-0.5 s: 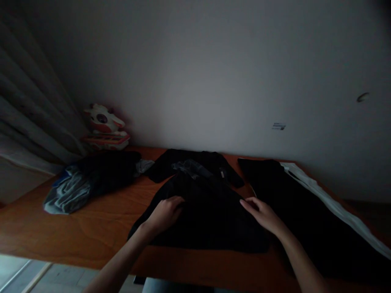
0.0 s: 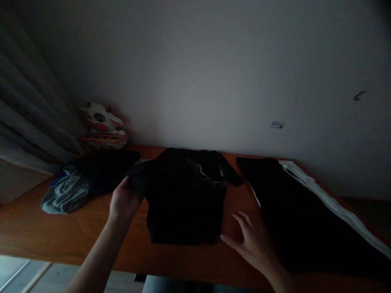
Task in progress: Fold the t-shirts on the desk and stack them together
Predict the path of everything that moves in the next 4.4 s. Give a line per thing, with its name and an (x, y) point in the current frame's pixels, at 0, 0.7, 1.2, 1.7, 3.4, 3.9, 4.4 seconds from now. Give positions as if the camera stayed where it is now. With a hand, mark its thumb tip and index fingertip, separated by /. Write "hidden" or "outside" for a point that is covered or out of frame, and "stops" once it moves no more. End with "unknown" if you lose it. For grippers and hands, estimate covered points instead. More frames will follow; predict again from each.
black t-shirt with patterned chest band: (186, 195) (188, 196) (192, 205) (193, 213) (195, 213) (196, 216) (195, 183)
left hand: (135, 175)/(146, 172) (124, 191)/(125, 186) (119, 215)/(120, 216) (134, 205)/(133, 205) (140, 216)/(134, 220) (121, 247)/(136, 237) (130, 183)/(136, 188)
right hand: (225, 233)/(231, 215) (246, 209)/(244, 203) (266, 220)/(272, 218) (263, 224)/(259, 222) (259, 232)/(267, 241) unknown

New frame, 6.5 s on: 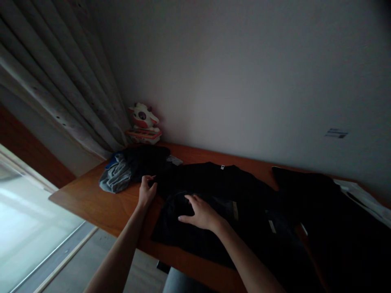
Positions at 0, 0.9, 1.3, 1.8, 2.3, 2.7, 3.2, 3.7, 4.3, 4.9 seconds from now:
black t-shirt with patterned chest band: (223, 213) (227, 214) (228, 214) (228, 214) (227, 214) (228, 218) (229, 220) (228, 216) (228, 216) (225, 213)
left hand: (155, 183)/(152, 179) (176, 205)/(186, 192) (179, 206)/(183, 205) (188, 189)/(191, 189) (197, 184)/(194, 173) (197, 184)/(193, 173) (197, 184)/(193, 173) (198, 182)/(193, 173) (211, 186)/(204, 175) (209, 184)/(203, 173)
right hand: (181, 219)/(183, 199) (203, 188)/(209, 179) (207, 190)/(208, 183) (211, 193)/(210, 188) (206, 195)/(210, 192) (199, 223)/(201, 213) (198, 216)/(197, 206) (201, 215)/(199, 208) (272, 200)/(274, 191) (301, 194)/(299, 199)

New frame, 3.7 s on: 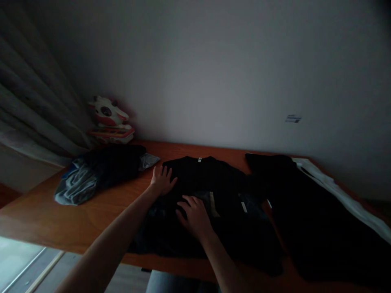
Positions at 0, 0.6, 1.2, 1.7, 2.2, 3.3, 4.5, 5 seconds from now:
black t-shirt with patterned chest band: (205, 208) (205, 208) (203, 204) (201, 205) (203, 206) (201, 203) (197, 201) (196, 203)
left hand: (176, 179)/(171, 170) (190, 180)/(182, 170) (188, 179)/(181, 169) (187, 178)/(180, 169) (212, 168)/(205, 160) (235, 171)/(234, 170) (229, 173)/(224, 167) (213, 174)/(214, 168)
right hand: (178, 211)/(177, 204) (243, 184)/(245, 176) (267, 175)/(266, 180) (262, 177)/(263, 177) (266, 180)/(266, 182) (256, 152)/(258, 157) (250, 207)/(245, 193) (251, 206)/(245, 196)

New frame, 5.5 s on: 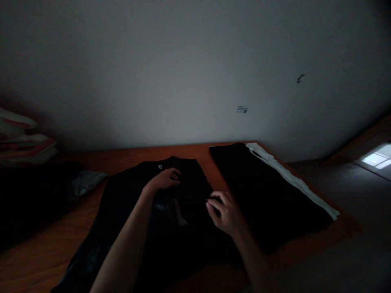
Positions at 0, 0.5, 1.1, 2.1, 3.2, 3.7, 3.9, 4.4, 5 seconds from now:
black t-shirt with patterned chest band: (161, 218) (163, 221) (163, 221) (166, 222) (165, 213) (164, 212) (163, 210) (164, 226) (167, 203)
left hand: (179, 184)/(179, 176) (206, 184)/(207, 175) (199, 190)/(201, 178) outside/(108, 270) (87, 249)/(77, 236) outside outside (63, 277)/(80, 241) (90, 187)/(87, 187)
right hand: (210, 204)/(206, 203) (205, 207)/(205, 210) (199, 220)/(204, 210) (199, 255)/(190, 227) (225, 221)/(226, 203) (235, 221)/(237, 219) (242, 216)/(245, 214) (237, 229)/(223, 215) (216, 172)/(217, 174)

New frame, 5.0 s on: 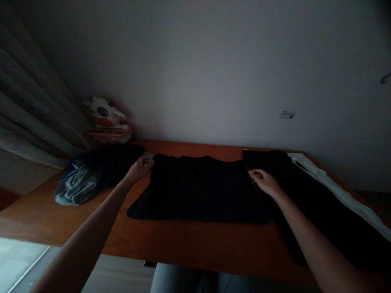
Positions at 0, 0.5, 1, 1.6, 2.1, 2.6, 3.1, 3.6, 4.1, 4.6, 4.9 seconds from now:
black t-shirt with patterned chest band: (199, 189) (197, 190) (198, 193) (195, 200) (195, 205) (195, 205) (195, 204) (197, 191) (197, 190) (195, 199) (199, 202)
left hand: (154, 161)/(151, 161) (140, 210)/(135, 212) (140, 207)/(135, 208) (134, 213)/(127, 220) (140, 191)/(138, 188) (155, 175)/(153, 176) (153, 169)/(150, 169) (161, 157)/(161, 152) (140, 222)/(148, 218) (126, 228)/(132, 228) (183, 208)/(184, 191)
right hand: (250, 171)/(249, 175) (256, 215)/(258, 216) (262, 212)/(263, 207) (261, 219)/(267, 226) (253, 197)/(253, 196) (238, 177)/(240, 179) (238, 174)/(241, 175) (235, 162)/(238, 159) (257, 228)/(245, 217) (260, 236)/(253, 230) (217, 211)/(216, 195)

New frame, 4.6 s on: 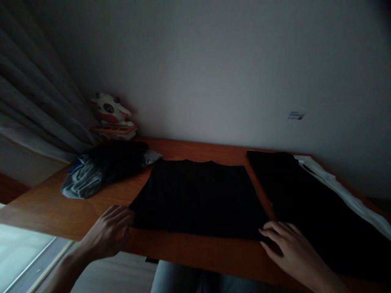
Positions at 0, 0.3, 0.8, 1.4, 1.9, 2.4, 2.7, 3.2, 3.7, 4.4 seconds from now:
black t-shirt with patterned chest band: (199, 199) (203, 202) (203, 202) (203, 202) (206, 203) (211, 214) (252, 205) (329, 213) (330, 221) (330, 221)
left hand: (130, 224)/(135, 225) (186, 207)/(188, 190) (154, 230)/(159, 207) (177, 181)/(178, 174) (165, 174)/(160, 169) (173, 167)/(172, 168) (209, 144)/(207, 145) (293, 161)/(294, 154) (195, 187)/(196, 179) (169, 201)/(171, 192)
right hand: (263, 239)/(256, 232) (220, 211)/(219, 196) (237, 240)/(240, 217) (223, 185)/(230, 176) (236, 182)/(243, 178) (247, 194)/(248, 192) (293, 211)/(292, 207) (365, 235)/(373, 239) (243, 201)/(246, 190) (237, 204)/(238, 193)

